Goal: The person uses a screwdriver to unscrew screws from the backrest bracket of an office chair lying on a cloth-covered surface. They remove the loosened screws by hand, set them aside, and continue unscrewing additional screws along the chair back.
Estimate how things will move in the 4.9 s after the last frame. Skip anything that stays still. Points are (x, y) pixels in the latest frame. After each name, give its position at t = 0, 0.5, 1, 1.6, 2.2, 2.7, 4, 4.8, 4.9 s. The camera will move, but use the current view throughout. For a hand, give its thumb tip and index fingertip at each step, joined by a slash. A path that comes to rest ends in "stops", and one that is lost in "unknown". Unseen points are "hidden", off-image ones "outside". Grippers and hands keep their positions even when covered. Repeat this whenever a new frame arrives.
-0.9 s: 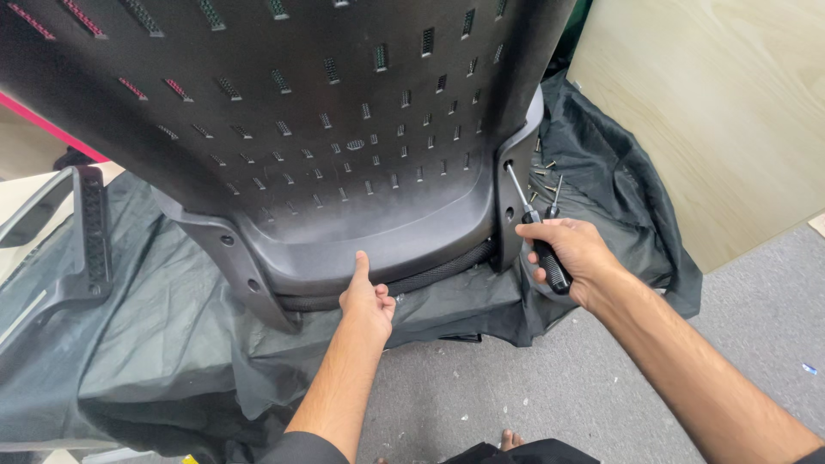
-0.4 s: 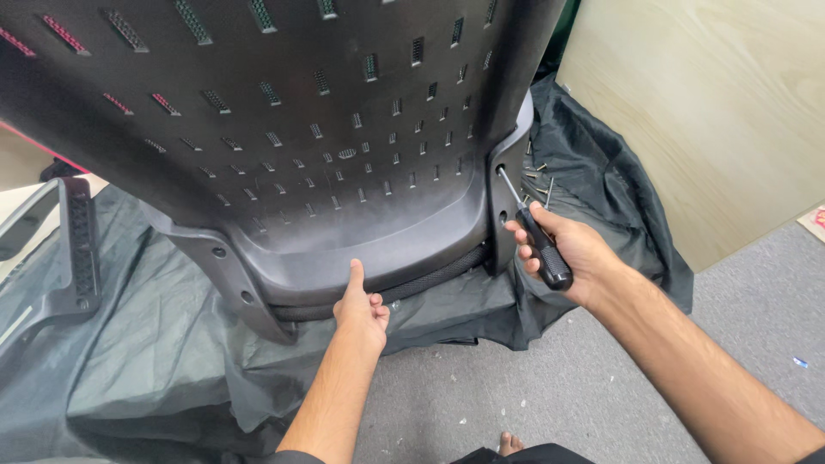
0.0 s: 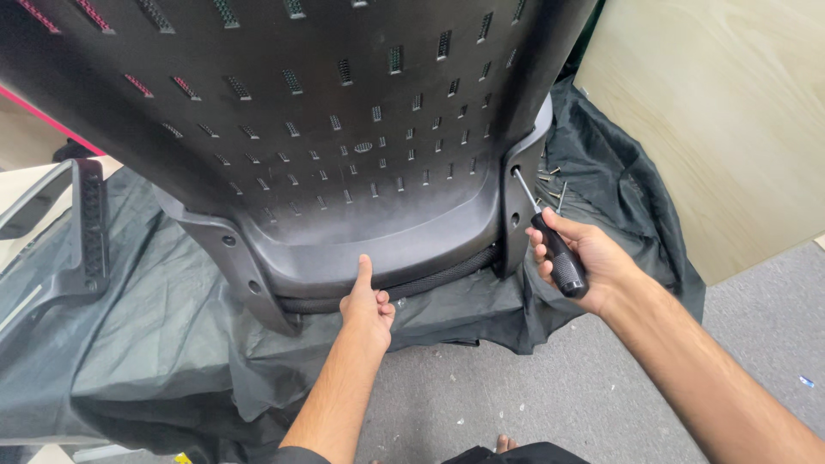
black-handled screwdriver: (552, 242) (556, 242) (567, 243) (562, 236) (561, 243) (559, 243) (561, 245) (389, 346) (349, 352)
left hand: (363, 255)/(369, 288) (366, 255)/(377, 288) (369, 254)/(383, 284) (370, 258)/(379, 284) (371, 256)/(383, 287) (370, 254)/(380, 284) (371, 253)/(379, 284) (333, 277)/(350, 274) (311, 288)/(314, 272)
right hand: (549, 209)/(537, 227) (538, 216)/(541, 229) (552, 214)/(544, 232) (556, 206)/(549, 222) (543, 225)/(546, 233) (543, 224)/(547, 233) (555, 219)/(550, 231) (380, 332)/(381, 341) (339, 341)/(341, 349)

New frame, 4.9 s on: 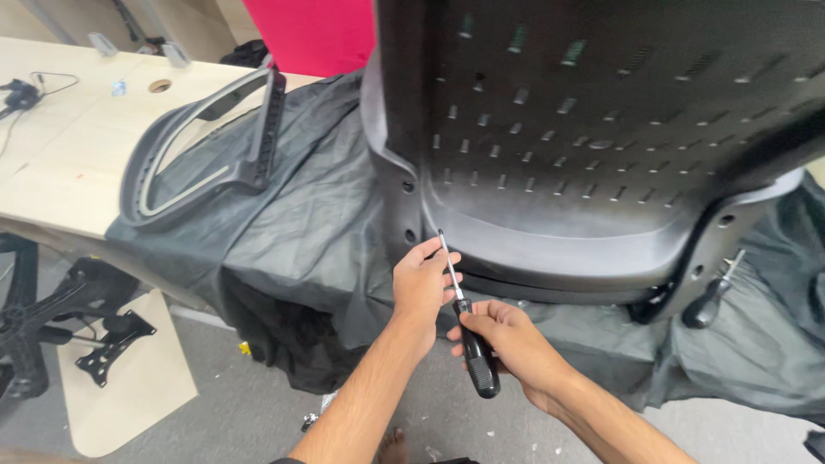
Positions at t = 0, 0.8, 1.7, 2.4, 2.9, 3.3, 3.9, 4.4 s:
black-handled screwdriver: (469, 327) (368, 321) (377, 322) (380, 313) (380, 313) (380, 316) (377, 280) (368, 271)
left hand: (446, 255)/(444, 241) (373, 259)/(369, 226) (378, 253)/(376, 237) (389, 212)/(349, 187) (383, 211)/(348, 186) (380, 213)/(347, 186) (366, 184)/(340, 168) (372, 182)/(342, 166)
right hand: (465, 314)/(460, 322) (362, 304)/(359, 313) (364, 302)/(366, 313) (382, 284)/(369, 297) (388, 282)/(365, 300) (388, 286)/(363, 308) (374, 256)/(361, 275) (366, 245)/(352, 263)

